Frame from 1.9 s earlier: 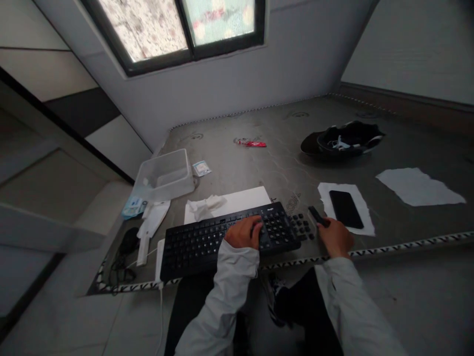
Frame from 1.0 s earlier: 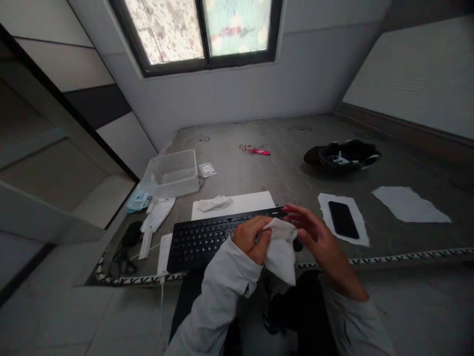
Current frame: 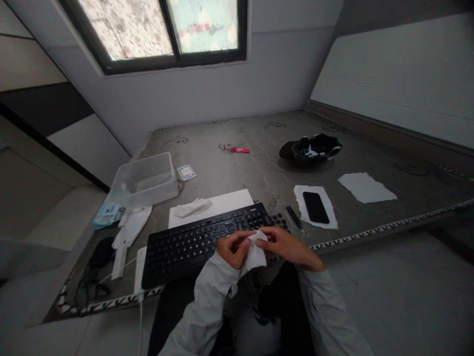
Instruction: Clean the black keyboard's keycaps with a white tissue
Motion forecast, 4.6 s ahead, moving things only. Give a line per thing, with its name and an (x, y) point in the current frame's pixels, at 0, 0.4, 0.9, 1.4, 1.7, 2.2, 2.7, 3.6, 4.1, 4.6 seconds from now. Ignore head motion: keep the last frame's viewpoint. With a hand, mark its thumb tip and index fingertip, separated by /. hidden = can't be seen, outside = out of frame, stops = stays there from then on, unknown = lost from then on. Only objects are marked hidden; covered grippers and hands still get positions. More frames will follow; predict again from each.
white tissue: (255, 253) (305, 224) (300, 231) (304, 228) (273, 230) (261, 224) (242, 244) (248, 243) (253, 242) (255, 242)
black keycap: hidden hidden hidden hidden (260, 229) (242, 232) hidden hidden hidden hidden
left hand: (250, 239)/(254, 233) (248, 240)/(252, 236) (251, 240)/(258, 241) (249, 239)/(255, 239) (256, 240)/(252, 228) (242, 234)/(241, 228) (235, 233)/(238, 225) (239, 235)/(242, 230) (245, 239)/(246, 230) (246, 238)/(247, 232)
right hand: (256, 243)/(253, 244) (308, 218)/(310, 214) (293, 230)/(295, 234) (292, 223)/(294, 227) (262, 226)/(263, 229) (263, 215)/(259, 208) (243, 228)/(236, 220) (243, 234)/(239, 232) (245, 235)/(242, 233) (248, 234)/(249, 238)

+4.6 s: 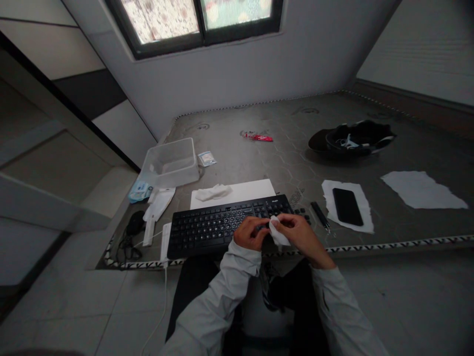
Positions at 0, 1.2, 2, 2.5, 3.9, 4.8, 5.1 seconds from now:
white tissue: (278, 232) (271, 228) (305, 228) (304, 229) (303, 224) (329, 226) (324, 226)
left hand: (268, 227)/(268, 222) (261, 221)/(261, 221) (283, 233)/(284, 225) (282, 238)/(280, 232) (281, 239)/(283, 235) (285, 241)/(290, 230) (286, 241)/(290, 230)
right hand: (271, 223)/(270, 227) (267, 219)/(265, 219) (288, 227)/(286, 225) (288, 225)/(289, 226) (290, 225)/(300, 222) (319, 220)/(323, 225) (317, 223)/(318, 226)

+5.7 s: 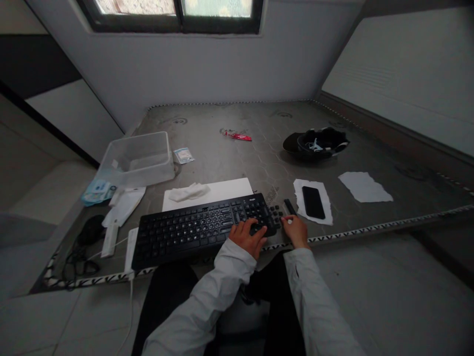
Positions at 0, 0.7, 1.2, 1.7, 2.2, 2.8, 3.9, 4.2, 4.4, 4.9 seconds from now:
white tissue: (289, 222) (273, 221) (262, 227) (255, 225) (254, 236) (246, 228) (248, 229) (245, 226) (242, 224) (239, 228)
black keycap: (281, 219) (255, 219) (244, 221) (242, 222) (240, 223) hidden hidden hidden hidden hidden
left hand: (263, 239)/(266, 227) (256, 231)/(252, 216) (243, 226)/(242, 218) (251, 232)/(252, 225) (239, 226)/(242, 220) (244, 230)/(246, 222) (249, 232)/(242, 218) (239, 225)/(240, 219) (232, 222)/(237, 217) (235, 221)/(236, 218)
right hand: (283, 219)/(285, 220) (257, 219)/(258, 220) (262, 213)/(256, 203) (253, 218)/(255, 209) (260, 222)/(262, 230) (246, 223)/(243, 219) (244, 226)/(247, 216) (243, 225)/(244, 217) (245, 223)/(242, 220) (240, 225)/(237, 218)

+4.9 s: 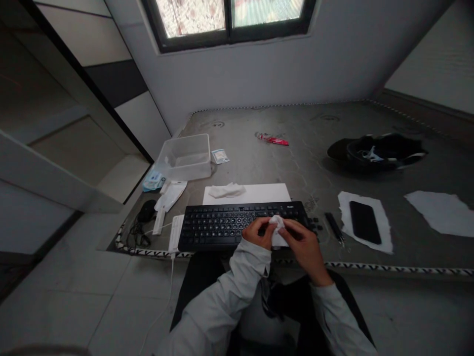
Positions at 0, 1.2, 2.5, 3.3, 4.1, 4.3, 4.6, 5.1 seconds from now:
white tissue: (278, 231) (284, 236) (311, 264) (314, 254) (313, 253) stops
black keycap: hidden hidden (293, 240) (299, 227) (300, 227) (300, 227) (301, 228) hidden
left hand: (274, 224)/(274, 221) (285, 231)/(282, 221) (298, 249)/(295, 236) (300, 245)/(294, 238) (299, 246)/(295, 239) stops
right hand: (280, 229)/(276, 221) (286, 227)/(281, 230) (292, 240)/(290, 237) (304, 228)/(301, 227) stops

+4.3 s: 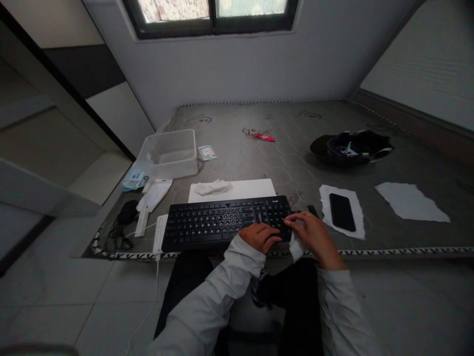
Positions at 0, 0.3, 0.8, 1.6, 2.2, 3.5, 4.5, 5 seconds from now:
white tissue: (296, 244) (296, 244) (298, 242) (319, 233) (304, 237) (278, 225) (272, 232) (275, 231)
black keycap: hidden hidden hidden hidden (302, 219) (266, 222) hidden hidden
left hand: (282, 238)/(279, 232) (282, 238)/(279, 233) (281, 238)/(279, 235) (279, 236)/(277, 233) (279, 236)/(278, 234) (269, 225)/(266, 222) (263, 222)/(261, 214) (267, 226)/(269, 223)
right hand: (286, 221)/(285, 221) (287, 220)/(287, 222) (286, 221)/(287, 223) (314, 213)/(315, 214) (306, 219)/(307, 218) (282, 218)/(283, 199) (271, 221)/(266, 217) (273, 218)/(266, 215)

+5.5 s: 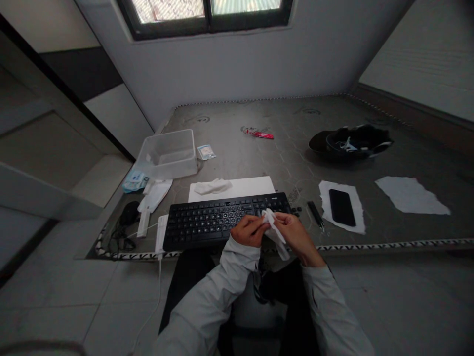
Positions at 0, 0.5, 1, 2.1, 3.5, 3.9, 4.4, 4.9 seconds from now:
white tissue: (274, 231) (275, 232) (270, 226) (295, 234) (291, 229) stops
black keycap: hidden hidden (272, 214) (292, 211) (283, 212) stops
left hand: (267, 224)/(267, 218) (265, 221)/(267, 220) (257, 217)/(254, 212) (268, 223)/(263, 218) (277, 230)/(274, 229) stops
right hand: (268, 219)/(263, 220) (268, 220)/(263, 217) (272, 216)/(269, 213) (294, 217)/(294, 212) (285, 211)/(282, 212) stops

